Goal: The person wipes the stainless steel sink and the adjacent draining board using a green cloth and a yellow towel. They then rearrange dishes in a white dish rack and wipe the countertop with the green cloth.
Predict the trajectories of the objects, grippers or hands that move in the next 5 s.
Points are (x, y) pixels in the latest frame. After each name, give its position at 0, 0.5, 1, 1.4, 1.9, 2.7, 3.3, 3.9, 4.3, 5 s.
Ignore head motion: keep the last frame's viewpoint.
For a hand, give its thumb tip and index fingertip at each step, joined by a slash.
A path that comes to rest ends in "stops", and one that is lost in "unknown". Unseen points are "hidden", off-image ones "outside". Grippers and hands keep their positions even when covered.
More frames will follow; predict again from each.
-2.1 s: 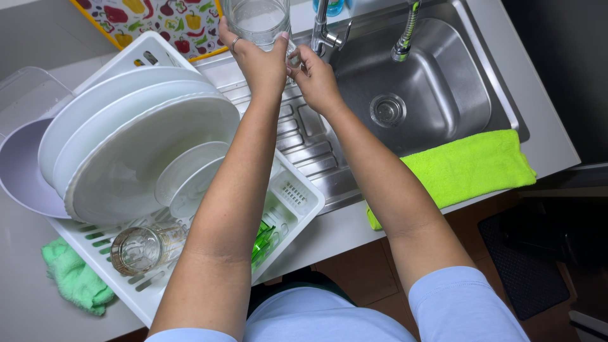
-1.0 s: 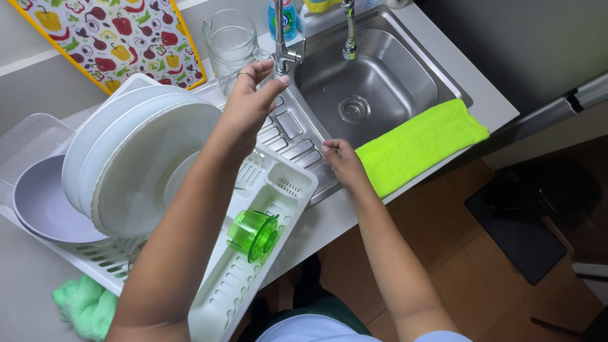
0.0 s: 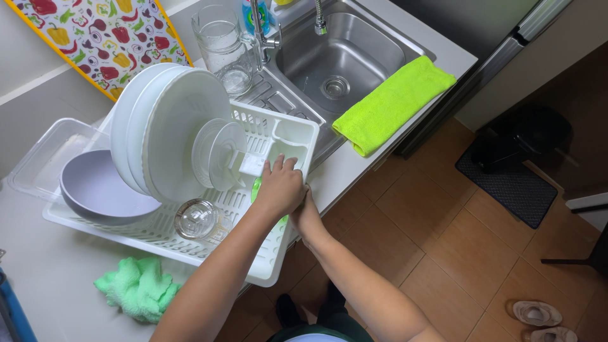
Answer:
white dish rack with dishes: (190, 176) (209, 160) (229, 149) (228, 146) (218, 147) (208, 152) (222, 152) (224, 150) (231, 145) (194, 199)
left hand: (305, 188)/(296, 179) (325, 158)/(316, 150) (322, 153)/(320, 131) (213, 194)/(209, 175) (224, 221)/(215, 189) (227, 230)/(220, 217) (244, 221)/(239, 211) (250, 221)/(245, 210) (260, 222)/(244, 202) (165, 294)/(123, 271)
right hand: (287, 197)/(293, 186) (315, 167)/(315, 157) (325, 150)/(322, 135) (322, 153)/(319, 138) (316, 171)/(316, 152) (312, 211)/(316, 183) (327, 199)/(326, 173) (332, 196)/(331, 170) (342, 182)/(349, 166) (204, 293)/(200, 260)

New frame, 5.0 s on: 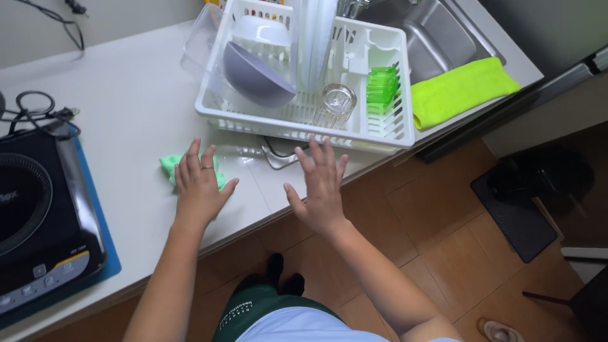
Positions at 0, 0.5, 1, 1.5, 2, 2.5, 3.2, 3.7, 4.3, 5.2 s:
mint green cloth: (186, 171) (211, 182) (211, 189) (211, 179) (205, 202) (195, 216) (200, 200) (206, 207) (193, 198) (197, 210)
left hand: (237, 180)/(211, 145) (204, 187)/(185, 163) (181, 179)/(170, 171) (172, 175)/(168, 172) (199, 174)/(182, 178) (186, 216)/(199, 191) (173, 215)/(170, 187) (202, 210)/(199, 180) (177, 195)/(176, 176) (188, 191)/(181, 187)
right hand: (289, 182)/(304, 146) (212, 205)/(219, 176) (216, 200)/(226, 186) (229, 173)/(236, 161) (188, 214)/(205, 184) (206, 206)/(208, 197) (238, 203)/(228, 179) (209, 192)/(206, 177) (224, 203)/(221, 192) (206, 213)/(207, 208)

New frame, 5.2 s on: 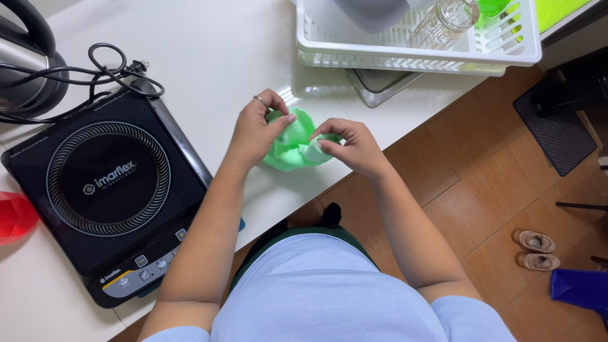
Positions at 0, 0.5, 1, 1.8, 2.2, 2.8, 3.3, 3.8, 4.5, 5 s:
mint green cloth: (295, 143) (297, 141) (298, 132) (282, 111) (280, 120) (273, 107) (274, 108) (283, 121) (289, 115) (290, 115)
left hand: (294, 121)/(286, 116) (308, 140)/(309, 117) (272, 117)/(282, 106) (238, 144)/(251, 137) (245, 148)/(251, 138) (265, 136)/(260, 130) (210, 64)/(200, 65) (231, 92)/(223, 71) (337, 158)/(340, 153) (347, 154)/(344, 151)
right hand: (319, 143)/(317, 138) (315, 129)/(326, 129) (328, 136)/(333, 131) (329, 147)/(330, 133) (316, 174)/(322, 170) (283, 153)/(281, 123) (337, 113)/(338, 110) (343, 119)/(349, 104) (346, 171)/(354, 159) (351, 160)/(357, 153)

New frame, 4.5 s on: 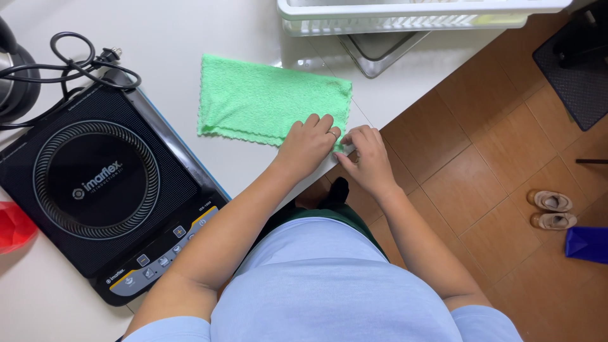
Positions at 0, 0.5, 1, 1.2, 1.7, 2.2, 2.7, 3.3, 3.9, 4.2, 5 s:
left hand: (327, 144)/(331, 138) (337, 139)/(332, 136) (335, 147)/(332, 143) (333, 151)/(332, 145) (334, 149)/(329, 147) (335, 150)/(333, 148) (327, 145)/(332, 131) (326, 137)/(331, 129) (323, 149)/(325, 145) (330, 156)/(331, 153) (257, 138)/(257, 117)
right hand: (338, 157)/(345, 144) (343, 145)/(349, 137) (345, 137)/(348, 134) (347, 136)/(352, 133) (352, 114)/(361, 103) (360, 84)/(368, 80) (348, 147)/(350, 134) (347, 139)/(349, 134) (342, 139)/(344, 132) (341, 103)/(348, 94) (299, 125)/(300, 110)

